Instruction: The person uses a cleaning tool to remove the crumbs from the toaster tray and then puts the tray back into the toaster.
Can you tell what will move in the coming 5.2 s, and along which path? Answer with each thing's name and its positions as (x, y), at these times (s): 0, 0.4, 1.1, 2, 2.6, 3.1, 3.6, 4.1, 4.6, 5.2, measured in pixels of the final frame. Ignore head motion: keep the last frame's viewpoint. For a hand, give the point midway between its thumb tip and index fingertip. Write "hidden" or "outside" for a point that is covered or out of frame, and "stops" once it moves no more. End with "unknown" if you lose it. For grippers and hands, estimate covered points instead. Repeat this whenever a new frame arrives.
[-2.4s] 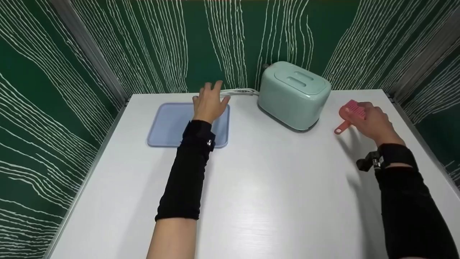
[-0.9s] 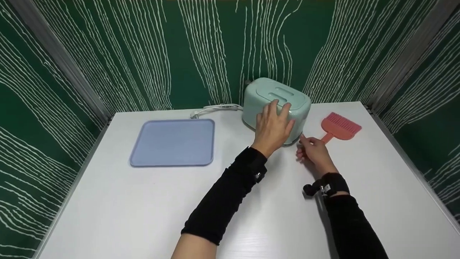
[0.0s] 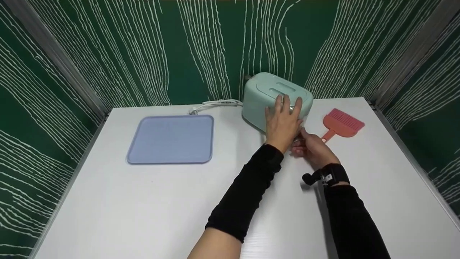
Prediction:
right hand: (304, 132) (303, 134) (305, 131) (304, 132) (303, 131) (305, 132) (306, 134) (309, 137) (311, 136) (314, 133)

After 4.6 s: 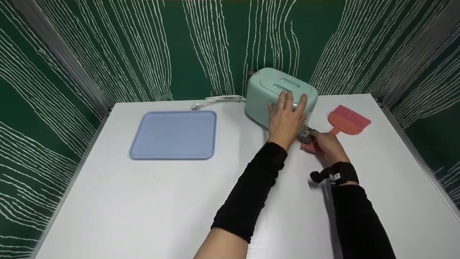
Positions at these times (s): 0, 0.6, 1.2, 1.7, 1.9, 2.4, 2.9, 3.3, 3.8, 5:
metal toaster crumb tray: (305, 134) (306, 134) (305, 135) (306, 135) (306, 135) (307, 135) (309, 136) (310, 137) (311, 138) (315, 141)
right hand: (315, 133) (318, 131) (316, 134) (318, 134) (318, 135) (321, 136) (326, 137) (329, 140) (330, 141) (339, 146)

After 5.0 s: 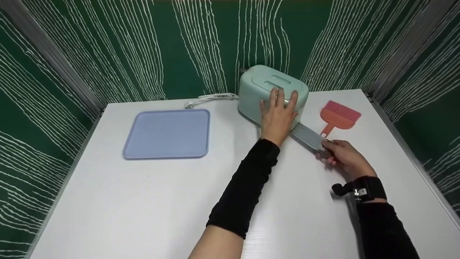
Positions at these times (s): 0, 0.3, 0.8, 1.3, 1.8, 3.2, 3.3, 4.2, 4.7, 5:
metal toaster crumb tray: (308, 137) (311, 138) (317, 142) (318, 145) (306, 151) (244, 137) (242, 136) (238, 137) stops
right hand: (330, 141) (334, 145) (341, 149) (343, 155) (331, 161) (266, 149) (263, 150) (252, 153) stops

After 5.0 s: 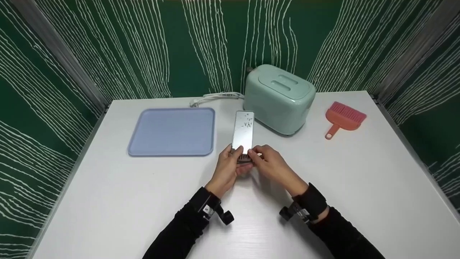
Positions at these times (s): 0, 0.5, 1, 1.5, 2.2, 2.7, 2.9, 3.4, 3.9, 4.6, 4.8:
pink and orange hand brush: (344, 117) (344, 117) (344, 117) (344, 117) (345, 115) (333, 117) (332, 118) (337, 120) (337, 121) (340, 122) (346, 118)
metal toaster crumb tray: (243, 134) (236, 133) (232, 130) (231, 130) (231, 130) (231, 130) (231, 130) (231, 131) (232, 131) (230, 131) (226, 131)
left hand: (252, 144) (246, 143) (240, 138) (236, 137) (237, 138) (240, 139) (239, 140) (240, 140) (240, 139) (238, 140) (235, 140)
right hand: (258, 153) (275, 145) (309, 132) (336, 127) (340, 133) (343, 136) (346, 136) (352, 134) (353, 132) (352, 134) (356, 131)

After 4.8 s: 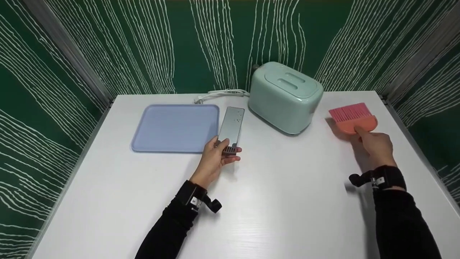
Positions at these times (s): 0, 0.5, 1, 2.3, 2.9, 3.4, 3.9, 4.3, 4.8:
pink and orange hand brush: (354, 119) (356, 106) (349, 91) (222, 105) (202, 115) (191, 119) (185, 123) (187, 121) (188, 120)
metal toaster crumb tray: (231, 129) (213, 130) (199, 130) (185, 132) (180, 132) (181, 139) stops
left hand: (239, 138) (221, 137) (206, 139) (192, 140) (190, 140) (185, 137) stops
right hand: (364, 132) (366, 122) (360, 110) (244, 120) (228, 128) (218, 130) stops

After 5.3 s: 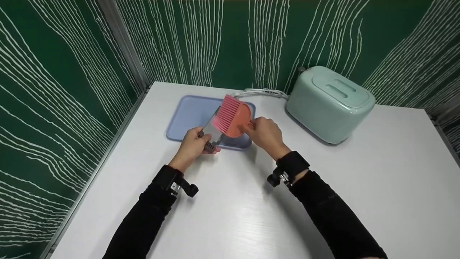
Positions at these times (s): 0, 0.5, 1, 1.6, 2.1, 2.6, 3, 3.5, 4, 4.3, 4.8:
pink and orange hand brush: (233, 117) (236, 115) (241, 113) (247, 114) (253, 110) (242, 122) (233, 140) (233, 141) (240, 135) stops
metal toaster crumb tray: (212, 130) (215, 129) (218, 126) (219, 124) (218, 123) (216, 121) (218, 117) (222, 118) stops
right hand: (255, 129) (257, 127) (261, 126) (266, 126) (272, 124) (268, 134) (261, 148) (258, 149) (265, 143) stops

